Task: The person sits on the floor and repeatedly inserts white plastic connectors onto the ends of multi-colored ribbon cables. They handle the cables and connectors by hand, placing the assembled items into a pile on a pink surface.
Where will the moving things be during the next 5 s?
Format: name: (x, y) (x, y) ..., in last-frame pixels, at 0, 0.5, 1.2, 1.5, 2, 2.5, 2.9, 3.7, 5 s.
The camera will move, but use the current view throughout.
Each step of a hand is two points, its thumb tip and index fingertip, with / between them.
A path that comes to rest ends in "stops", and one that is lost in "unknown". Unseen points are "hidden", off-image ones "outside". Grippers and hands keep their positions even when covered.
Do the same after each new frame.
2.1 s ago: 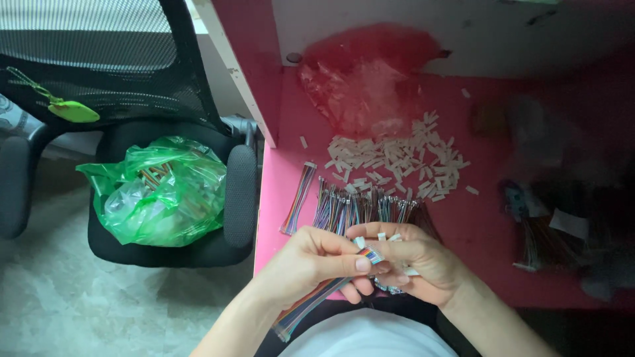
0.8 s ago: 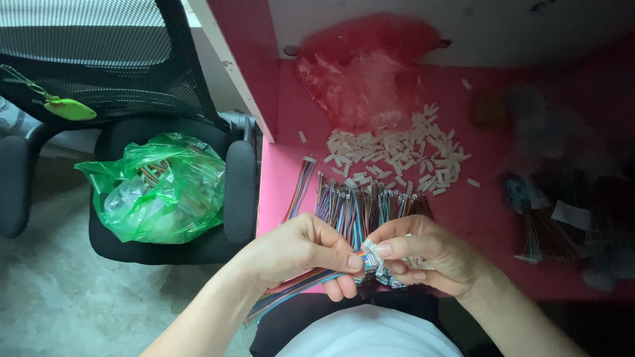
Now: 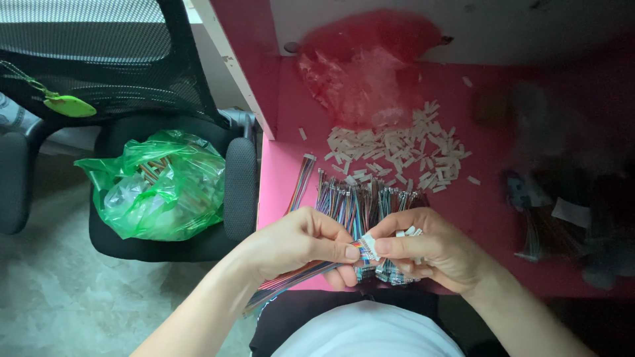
multi-colored ribbon cable: (304, 274) (304, 274) (318, 261) (321, 255) (303, 172) (297, 169) stops
multi-colored ribbon cable: hidden hidden hidden hidden hidden (355, 229) (370, 218) (344, 216) (338, 272)
handful of white plastic connectors: (411, 243) (407, 239) (394, 246) (392, 232) (413, 220) (396, 275) (442, 290) (397, 268) (405, 249)
white plastic connector: (370, 245) (367, 240) (361, 243) (357, 224) (324, 145) stops
left hand: (355, 252)/(353, 266) (358, 256)/(354, 267) (349, 258)/(340, 276) (352, 237)/(345, 257) (306, 184)/(299, 171) (331, 249)/(326, 253) (333, 210)/(341, 221) (346, 204)/(359, 213) (362, 220)/(377, 228)
right hand: (382, 243)/(373, 243) (376, 240)/(370, 245) (361, 252)/(356, 251) (362, 232)/(359, 230) (410, 184)/(390, 203) (367, 248)/(357, 260) (409, 261)/(408, 281) (364, 271)/(368, 285) (380, 211)/(364, 220)

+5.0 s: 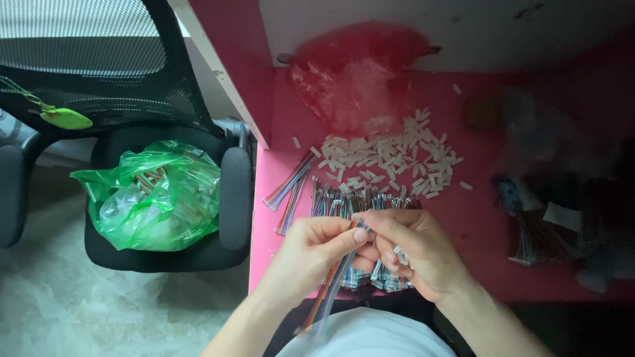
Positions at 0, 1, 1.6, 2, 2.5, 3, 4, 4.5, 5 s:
multi-colored ribbon cable: (334, 279) (321, 284) (322, 294) (307, 291) (307, 289) (306, 286) (308, 287) stops
handful of white plastic connectors: (401, 255) (411, 257) (398, 250) (408, 257) (411, 268) (412, 268) (414, 254) (414, 252) (412, 247)
white plastic connector: hidden hidden (371, 238) (367, 253) (370, 257) (369, 254) (377, 261) (375, 255) (376, 255)
left hand: (358, 226)/(373, 234) (358, 244)/(368, 249) (363, 257)/(372, 259) (356, 270)/(362, 276) (358, 273)/(361, 278) (359, 269)/(359, 276) (365, 273)/(364, 281) (366, 267)/(364, 277) (369, 265)/(364, 276)
right hand: (376, 217)/(360, 226) (378, 245)/(367, 247) (379, 244)/(362, 232) (382, 255)/(365, 250) (384, 257)/(372, 254) (382, 258)/(369, 256) (387, 262)/(378, 263) (385, 256)/(379, 256) (387, 254)/(379, 258)

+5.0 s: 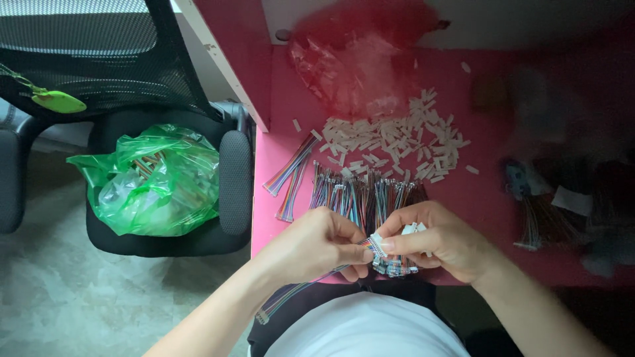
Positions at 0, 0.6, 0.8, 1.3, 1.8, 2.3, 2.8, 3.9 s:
multi-colored ribbon cable: (309, 280) (309, 283) (316, 273) (320, 275) (319, 240) (309, 162) stops
multi-colored ribbon cable: hidden hidden hidden hidden hidden hidden (337, 226) (339, 252)
handful of white plastic connectors: (414, 236) (401, 243) (410, 237) (405, 231) (402, 228) (421, 232) (370, 272) (416, 240)
white plastic connector: (377, 244) (365, 244) (373, 235) (369, 227) (366, 216) (332, 135) stops
left hand: (369, 255)/(365, 265) (366, 257)/(359, 266) (362, 248)/(367, 260) (362, 237)/(356, 252) (342, 230)/(338, 232) (301, 252)/(283, 235) (330, 250)/(324, 264) (374, 223)/(374, 230)
right hand: (388, 243)/(380, 247) (369, 254)/(366, 251) (378, 242)/(372, 240) (377, 228)/(369, 228) (375, 221)/(370, 219) (407, 199)/(388, 206) (341, 247)/(347, 264) (383, 200)/(368, 214)

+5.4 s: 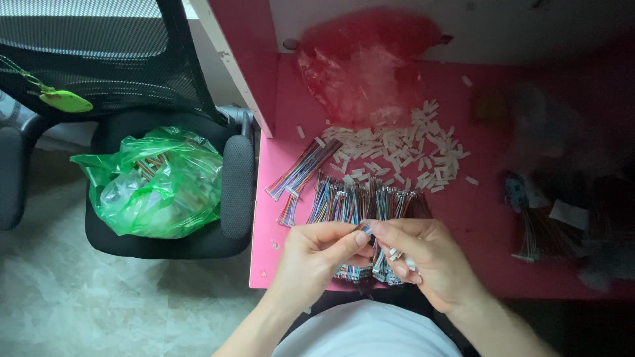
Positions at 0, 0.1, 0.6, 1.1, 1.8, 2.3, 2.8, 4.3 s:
multi-colored ribbon cable: (335, 268) (336, 268) (336, 269) (336, 268) (340, 279) (343, 272) (330, 271) (314, 277)
handful of white plastic connectors: (403, 259) (400, 255) (403, 261) (400, 259) (400, 258) (399, 255) (395, 246) (409, 263)
left hand: (359, 236)/(369, 235) (359, 234)/(368, 236) (359, 234)/(370, 233) (358, 234)/(369, 235) (366, 239)/(379, 244) (366, 238)/(380, 239) (355, 245)/(364, 253) (355, 254)/(360, 264)
right hand: (383, 227)/(378, 247) (383, 221)/(375, 235) (395, 222)/(387, 248) (391, 220)/(379, 243) (385, 220)/(373, 229) (387, 218)/(372, 228) (389, 221)/(362, 211) (385, 242)/(369, 243)

